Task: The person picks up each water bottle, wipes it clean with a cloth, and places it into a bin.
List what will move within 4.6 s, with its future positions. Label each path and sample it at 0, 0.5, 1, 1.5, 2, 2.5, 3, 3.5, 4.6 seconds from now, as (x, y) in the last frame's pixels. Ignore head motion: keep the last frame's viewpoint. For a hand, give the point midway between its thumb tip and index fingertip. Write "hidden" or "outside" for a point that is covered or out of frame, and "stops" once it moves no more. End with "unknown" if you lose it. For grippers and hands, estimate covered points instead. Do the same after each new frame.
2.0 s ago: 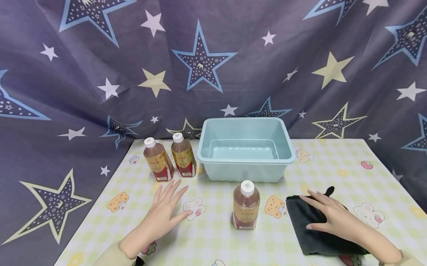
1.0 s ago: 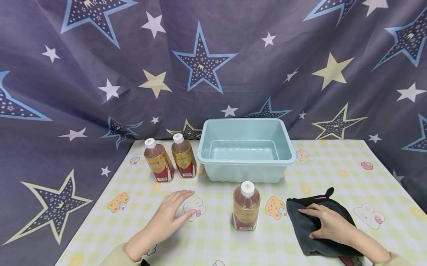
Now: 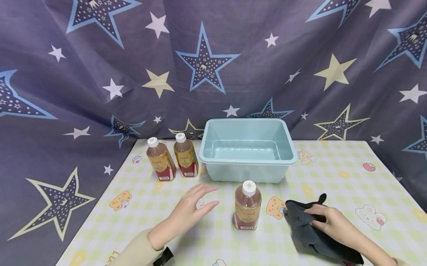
dark gray cloth: (319, 231) (312, 228) (304, 224) (299, 219) (287, 214) (278, 214) (275, 215) (274, 217) (278, 232)
left hand: (213, 194) (228, 188) (241, 189) (246, 190) stops
right hand: (299, 216) (294, 211) (289, 206) (285, 201) (275, 195) (265, 195) (262, 197) (262, 199) (261, 214)

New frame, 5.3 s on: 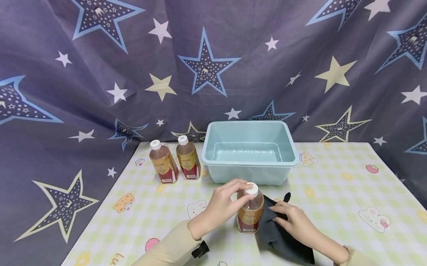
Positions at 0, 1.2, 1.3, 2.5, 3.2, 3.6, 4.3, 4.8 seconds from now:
dark gray cloth: (283, 232) (281, 225) (281, 226) (282, 228) (279, 219) (280, 223) (285, 228) (286, 228)
right hand: (264, 213) (263, 208) (263, 208) (264, 210) (264, 203) (263, 207) (261, 215) (266, 212)

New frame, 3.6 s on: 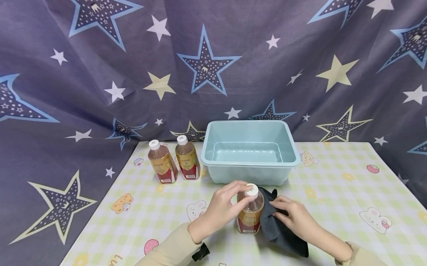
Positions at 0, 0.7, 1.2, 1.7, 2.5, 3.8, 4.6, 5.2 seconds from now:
dark gray cloth: (281, 225) (285, 229) (287, 229) (292, 225) (292, 225) (288, 222) (281, 211) (276, 212)
right hand: (264, 208) (262, 216) (266, 213) (277, 209) (278, 210) (276, 207) (269, 197) (264, 198)

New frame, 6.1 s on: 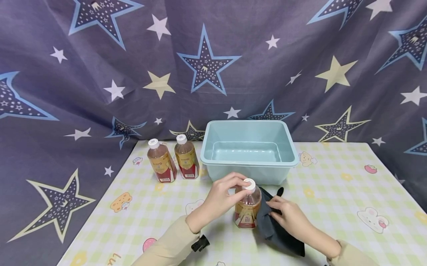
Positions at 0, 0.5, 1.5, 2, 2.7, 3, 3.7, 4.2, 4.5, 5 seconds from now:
dark gray cloth: (279, 224) (282, 228) (276, 214) (276, 219) (281, 227) (282, 227) (275, 214) (275, 216) (276, 222) (281, 228)
right hand: (261, 207) (260, 216) (263, 198) (262, 203) (258, 214) (259, 214) (263, 197) (262, 200) (261, 203) (260, 211)

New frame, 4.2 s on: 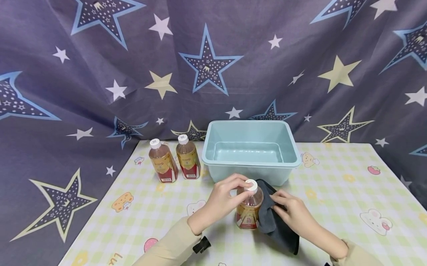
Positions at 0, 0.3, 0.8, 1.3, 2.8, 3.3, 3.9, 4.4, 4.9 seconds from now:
dark gray cloth: (277, 217) (278, 223) (283, 229) (283, 230) (289, 225) (289, 225) (284, 222) (276, 215) (273, 215)
right hand: (264, 200) (263, 204) (262, 212) (263, 211) (274, 208) (273, 209) (273, 205) (266, 199) (262, 200)

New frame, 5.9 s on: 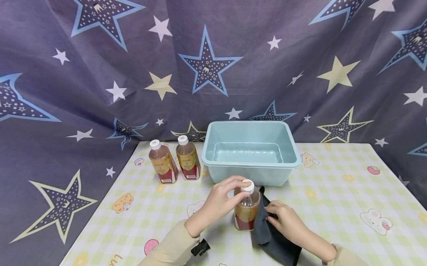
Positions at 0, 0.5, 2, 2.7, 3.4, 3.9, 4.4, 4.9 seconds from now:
dark gray cloth: (275, 231) (276, 234) (272, 225) (275, 233) (271, 219) (270, 222) (272, 228) (274, 234)
right hand: (259, 212) (258, 217) (258, 208) (257, 216) (261, 203) (259, 204) (258, 209) (257, 215)

